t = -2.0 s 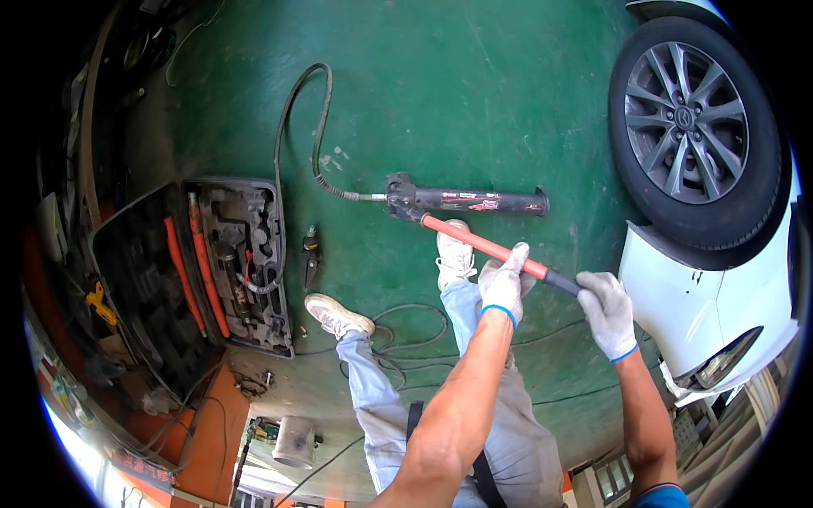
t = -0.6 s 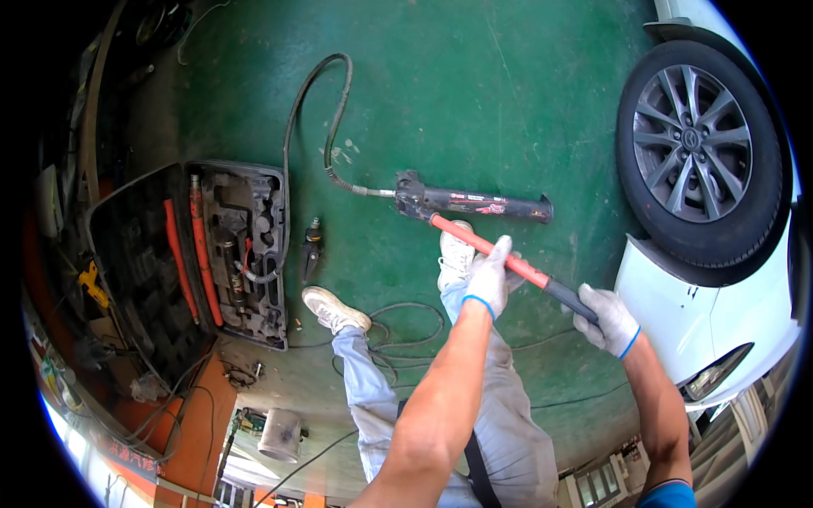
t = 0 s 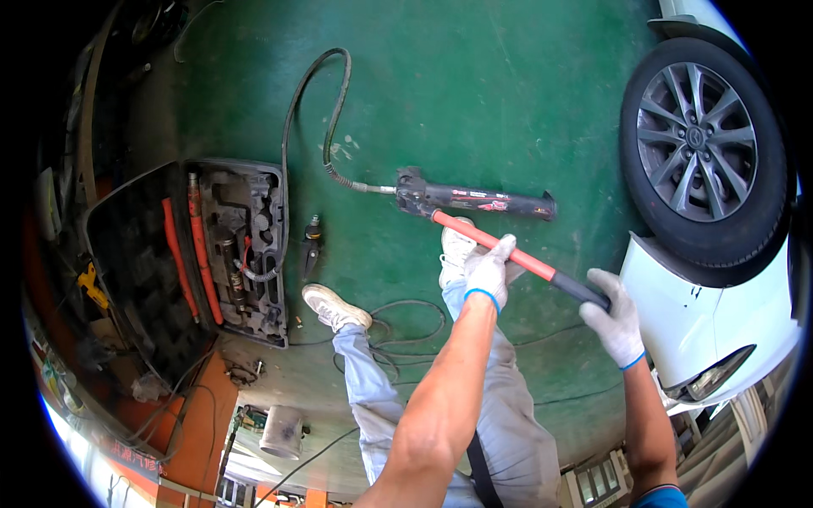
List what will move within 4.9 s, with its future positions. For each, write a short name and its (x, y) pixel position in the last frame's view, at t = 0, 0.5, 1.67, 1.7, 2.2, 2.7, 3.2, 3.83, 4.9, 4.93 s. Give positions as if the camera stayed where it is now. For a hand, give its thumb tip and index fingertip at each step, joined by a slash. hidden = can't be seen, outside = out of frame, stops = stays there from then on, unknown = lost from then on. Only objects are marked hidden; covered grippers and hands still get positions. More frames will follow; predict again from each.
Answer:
black hydraulic hand pump with orange handle: (460, 211) (456, 212) (452, 207) (452, 208) (459, 198) (442, 229) (506, 404) (509, 466) (494, 474) (495, 472)
black hydraulic hose: (313, 69) (313, 69) (313, 69) (313, 69) (318, 89) (301, 123) (223, 287) (316, 171) (603, 302) (602, 311)
black hydraulic ram cylinder: (232, 269) (232, 269) (232, 269) (232, 269) (232, 269) (223, 274) (201, 331) (209, 293) hidden hidden
left hand: (510, 236)/(497, 232) (505, 237)/(494, 238) (277, 324)/(267, 322) (274, 320)/(262, 316) (285, 277)/(281, 269) (214, 309)/(213, 315) (162, 392)/(164, 396) (207, 343)/(208, 345) (494, 441)/(463, 431) (516, 447)/(486, 439)
right hand: (604, 284)/(592, 272) (577, 314)/(581, 285) (493, 258)/(503, 237) (493, 255)/(503, 236) (495, 234)/(506, 222) (481, 278)/(494, 266) (519, 457)/(538, 444) outside/(522, 500) (481, 485)/(478, 477) (481, 483)/(477, 476)

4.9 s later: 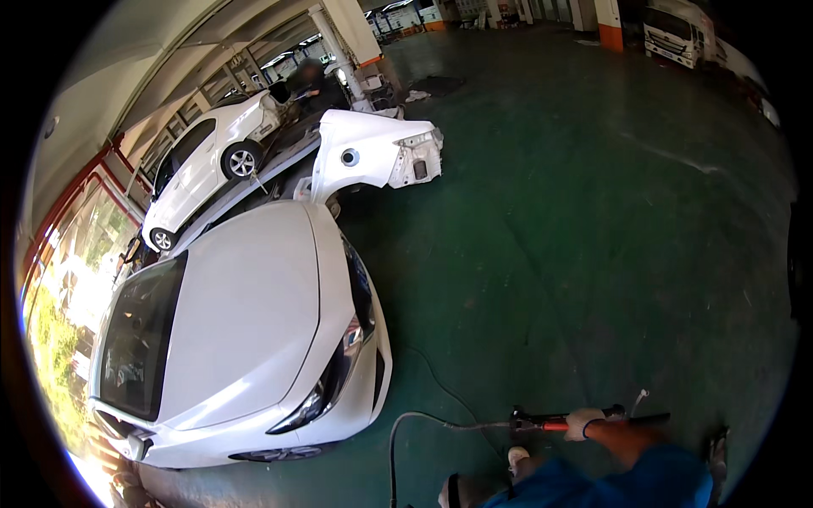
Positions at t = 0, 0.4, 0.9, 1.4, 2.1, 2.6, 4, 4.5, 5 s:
black hydraulic hand pump with orange handle: (555, 422) (593, 358) (587, 297) (562, 210) (542, 142) (527, 135) (503, 136) (499, 147) (491, 143)
black hydraulic hose: (398, 422) (457, 319) (493, 241) (487, 177) (477, 141) (467, 135) (453, 145) (451, 156) (443, 157)
black hydraulic ram cylinder: hidden hidden (451, 284) (465, 202) (467, 164) (470, 152) (463, 160) (459, 164) (456, 170)
left hand: outside (414, 421)/(414, 431) (449, 269)/(442, 286) (457, 189)/(452, 202) (468, 151)/(465, 161) (471, 140)/(469, 148) (469, 144)/(471, 149) (463, 147)/(464, 151) (462, 152)/(461, 154)
right hand: (567, 437)/(574, 428) (595, 364)/(608, 361) (595, 297)/(600, 301) (575, 201)/(580, 206) (549, 133)/(552, 137) (535, 123)/(538, 125) (507, 128)/(509, 127) (502, 138)/(504, 138) (493, 133)/(495, 132)

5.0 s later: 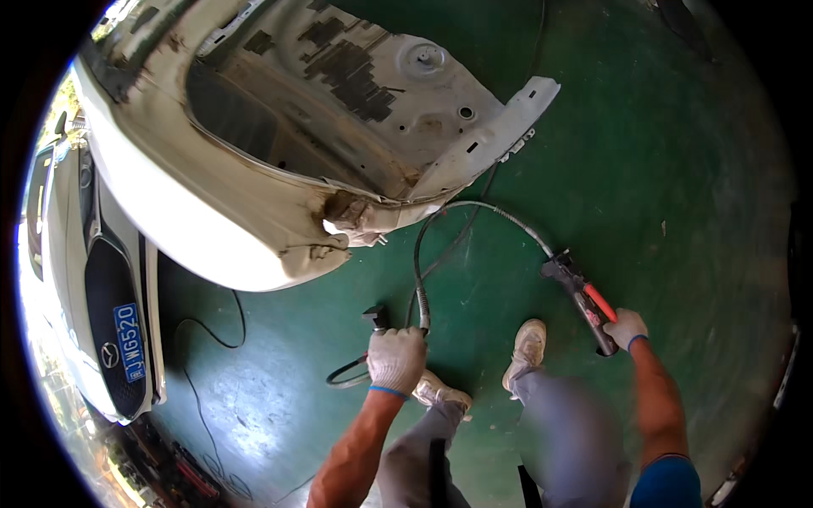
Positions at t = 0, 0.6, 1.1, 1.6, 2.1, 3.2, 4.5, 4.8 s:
black hydraulic hose: (429, 220) (400, 245) (391, 353) (421, 374) (461, 362) (513, 188) (480, 200) (480, 200)
black hydraulic ram cylinder: (379, 325) (382, 351) (384, 364) (385, 351) (378, 358) (362, 315) (365, 330) (357, 324)
left hand: (422, 345)/(412, 344) (381, 345)/(378, 340) (383, 404)/(396, 408) (407, 391)/(386, 389) (388, 403)/(369, 396) (367, 321)/(349, 297) (364, 324)/(351, 317) (361, 324)/(334, 305)
right hand: (606, 326)/(616, 322) (396, 342)/(377, 328) (417, 354)/(409, 348) (458, 370)/(449, 350) (483, 369)/(477, 347) (541, 197)/(545, 197) (594, 99)/(618, 85) (501, 216)/(485, 194)

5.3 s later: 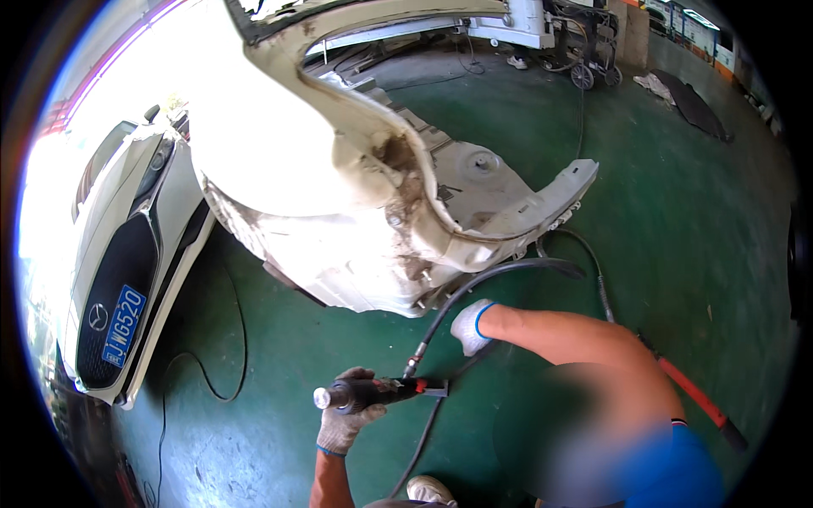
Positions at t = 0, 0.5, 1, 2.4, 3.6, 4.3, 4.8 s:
black hydraulic hose: (527, 263) (527, 263) (547, 251) (508, 268) hidden hidden hidden
black hydraulic ram cylinder: (371, 392) (378, 385) (377, 390) (427, 385) hidden hidden hidden
left hand: (387, 412)/(363, 371) (404, 401)/(382, 368) (411, 402)/(388, 370) outside unknown
right hand: (474, 352)/(473, 340) (414, 375)/(410, 368) (413, 356)/(411, 365) (491, 483)/(509, 468) (110, 421)/(121, 413) unknown

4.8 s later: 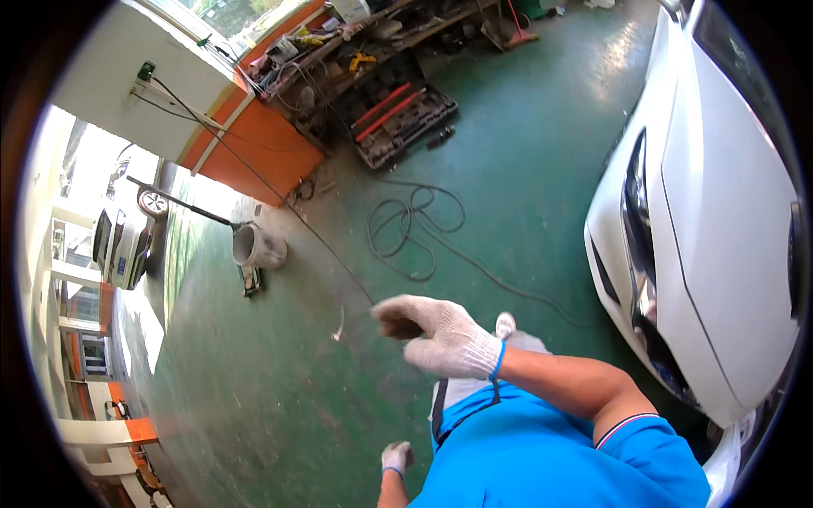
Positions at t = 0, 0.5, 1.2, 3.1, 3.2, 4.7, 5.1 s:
left hand: (406, 444)/(407, 443) (385, 311)/(388, 315) (348, 175)/(346, 181) (408, 134)/(408, 127) (408, 134)/(407, 127) (395, 120)/(389, 112) (396, 116)/(395, 113)
right hand: (412, 343)/(379, 312) (550, 238)/(550, 236) (488, 145)/(488, 146) (411, 119)/(412, 126) (411, 118)/(412, 125) (424, 88)/(425, 91) (425, 89)/(426, 88)

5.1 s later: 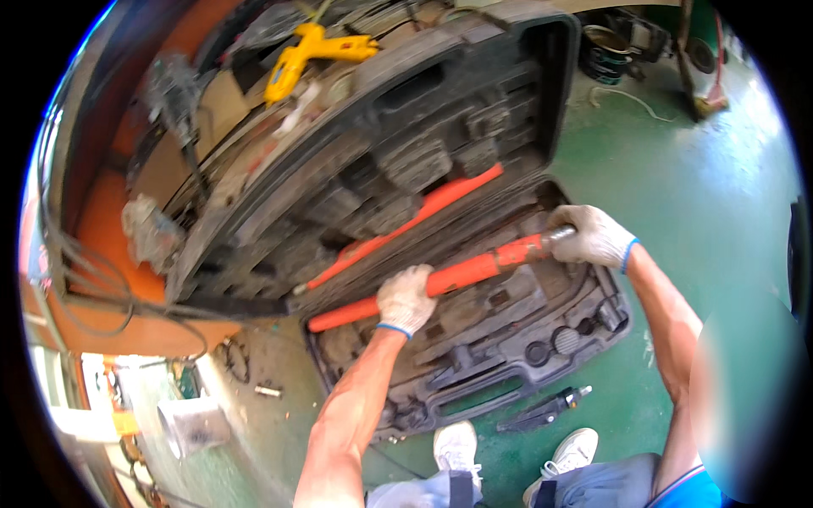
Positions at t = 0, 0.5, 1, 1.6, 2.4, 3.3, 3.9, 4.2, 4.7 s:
short orange extension tube: (526, 248) (617, 192) (608, 251) (634, 283) hidden hidden hidden hidden hidden
long orange extension tube: (404, 293) (407, 285) (389, 277) stops
left hand: (431, 289)/(429, 274) (431, 285)/(426, 264) (478, 382)/(466, 341) (481, 391)/(483, 354) unknown
right hand: (559, 246)/(557, 230) (631, 217)/(632, 201) (618, 284)/(621, 261) (647, 316)/(650, 291) unknown

